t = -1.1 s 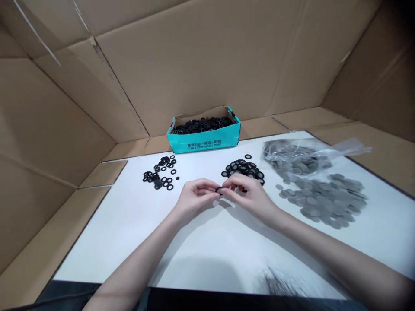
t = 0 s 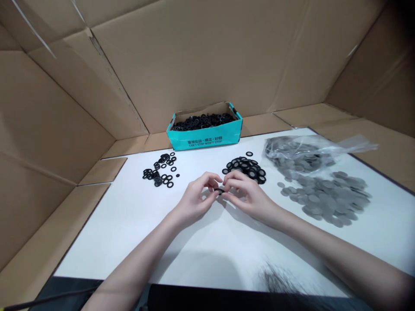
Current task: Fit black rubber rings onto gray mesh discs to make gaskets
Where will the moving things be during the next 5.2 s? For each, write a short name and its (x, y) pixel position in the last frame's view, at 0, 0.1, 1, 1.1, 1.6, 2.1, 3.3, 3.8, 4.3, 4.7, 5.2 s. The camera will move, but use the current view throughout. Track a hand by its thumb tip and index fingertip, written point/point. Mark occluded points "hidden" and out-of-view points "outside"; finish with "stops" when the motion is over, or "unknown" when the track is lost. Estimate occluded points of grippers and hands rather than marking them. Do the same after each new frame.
left hand: (217, 192)/(221, 184) (217, 191)/(220, 184) (218, 191)/(219, 187) (219, 192)/(218, 187) (217, 191)/(218, 188) (216, 190)/(219, 186) (220, 192)/(219, 188) (217, 198)/(220, 196) (220, 192)/(220, 187) (219, 196)/(222, 193) (217, 195)/(218, 190)

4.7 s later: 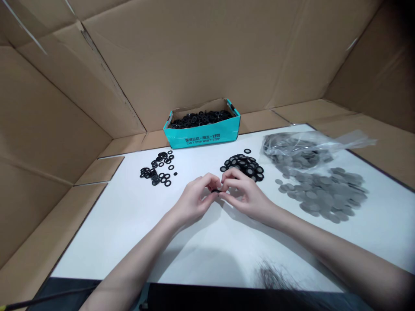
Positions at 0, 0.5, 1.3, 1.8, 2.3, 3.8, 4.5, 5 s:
left hand: (216, 194)/(220, 191) (214, 193)/(216, 188) (216, 194)/(216, 191) (217, 194)/(216, 191) (215, 193)/(215, 190) (218, 188)/(210, 181) (224, 198)/(218, 178) (228, 199)/(217, 177)

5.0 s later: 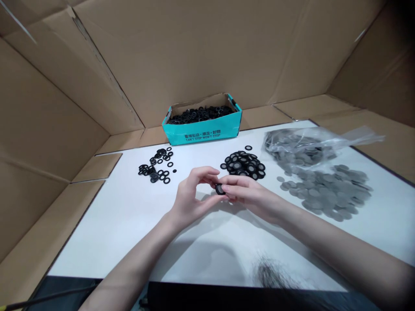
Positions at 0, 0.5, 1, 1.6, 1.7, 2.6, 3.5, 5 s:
black rubber ring: (220, 188) (222, 187) (222, 187) (226, 182) (233, 174) hidden hidden hidden
gray mesh disc: (220, 188) (222, 187) (222, 187) (226, 182) (233, 174) hidden hidden hidden
black rubber ring: (170, 164) (170, 164) (170, 164) (170, 164) (170, 164) hidden (171, 169) (221, 175)
left hand: (228, 197)/(217, 175) (228, 195)/(222, 176) (227, 195)/(223, 179) (214, 187)/(221, 169) (205, 178)/(209, 162) (171, 165)/(176, 157) (170, 169)/(174, 166) (221, 178)/(219, 172)
right hand: (220, 188)/(221, 193) (219, 186)/(225, 193) (219, 187)/(224, 193) (223, 180)/(225, 182) (232, 170)/(234, 171) (260, 145)/(256, 158) (300, 171)/(295, 168) (223, 170)/(224, 172)

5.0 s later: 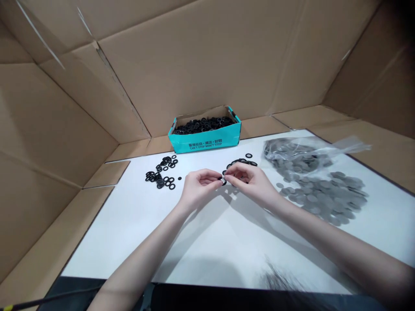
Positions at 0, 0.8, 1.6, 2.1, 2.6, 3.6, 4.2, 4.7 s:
black rubber ring: (223, 181) (224, 186) (224, 186) (224, 187) (224, 189) (225, 186) (227, 190) (226, 191)
gray mesh disc: (224, 177) (225, 186) (224, 187) (224, 188) (224, 189) (225, 188) (226, 191) (226, 191)
left hand: (223, 183)/(221, 178) (224, 187)/(227, 182) (219, 186)/(224, 181) (219, 189)/(225, 187) (218, 190)/(226, 189) (221, 188)/(223, 185) (220, 193)/(223, 192) (219, 192)/(224, 193)
right hand: (225, 176)/(226, 178) (226, 189)/(229, 195) (226, 189)/(229, 194) (229, 191)/(229, 193) (230, 190)/(230, 194) (227, 190)/(231, 194) stops

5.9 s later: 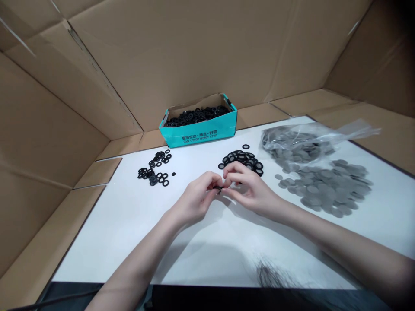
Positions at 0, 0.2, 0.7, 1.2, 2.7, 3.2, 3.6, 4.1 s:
left hand: (217, 191)/(220, 189) (218, 190)/(219, 186) (219, 190)/(221, 187) (217, 193)/(219, 188) (218, 194)/(222, 190) (218, 193)/(220, 190) (222, 189)/(216, 181) (229, 195)/(219, 176)
right hand: (224, 187)/(229, 192) (223, 187)/(225, 191) (224, 187)/(228, 193) (222, 188)/(221, 189) (222, 190)/(225, 193) (223, 189)/(229, 195) (223, 184)/(225, 189) (219, 185)/(222, 191)

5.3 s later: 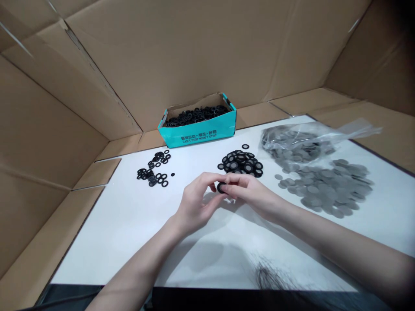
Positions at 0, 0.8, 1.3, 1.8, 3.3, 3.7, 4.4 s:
black rubber ring: (222, 187) (225, 178) (242, 158) hidden hidden hidden hidden
gray mesh disc: (222, 187) (225, 178) (242, 158) hidden hidden hidden hidden
black rubber ring: hidden hidden hidden hidden (172, 167) (178, 165) (214, 181)
gray mesh disc: hidden hidden hidden hidden (305, 161) (315, 151) (218, 177)
left hand: (225, 194)/(227, 180) (200, 177)/(209, 164) (175, 166)/(180, 156) (163, 167)/(167, 160) (169, 170)/(174, 163) (176, 168)/(179, 162) (216, 184)/(214, 177)
right hand: (218, 188)/(221, 193) (226, 177)/(226, 179) (246, 158)/(243, 157) (248, 151)/(245, 156) (307, 165)/(304, 163) (319, 156)/(310, 153) (218, 179)/(218, 177)

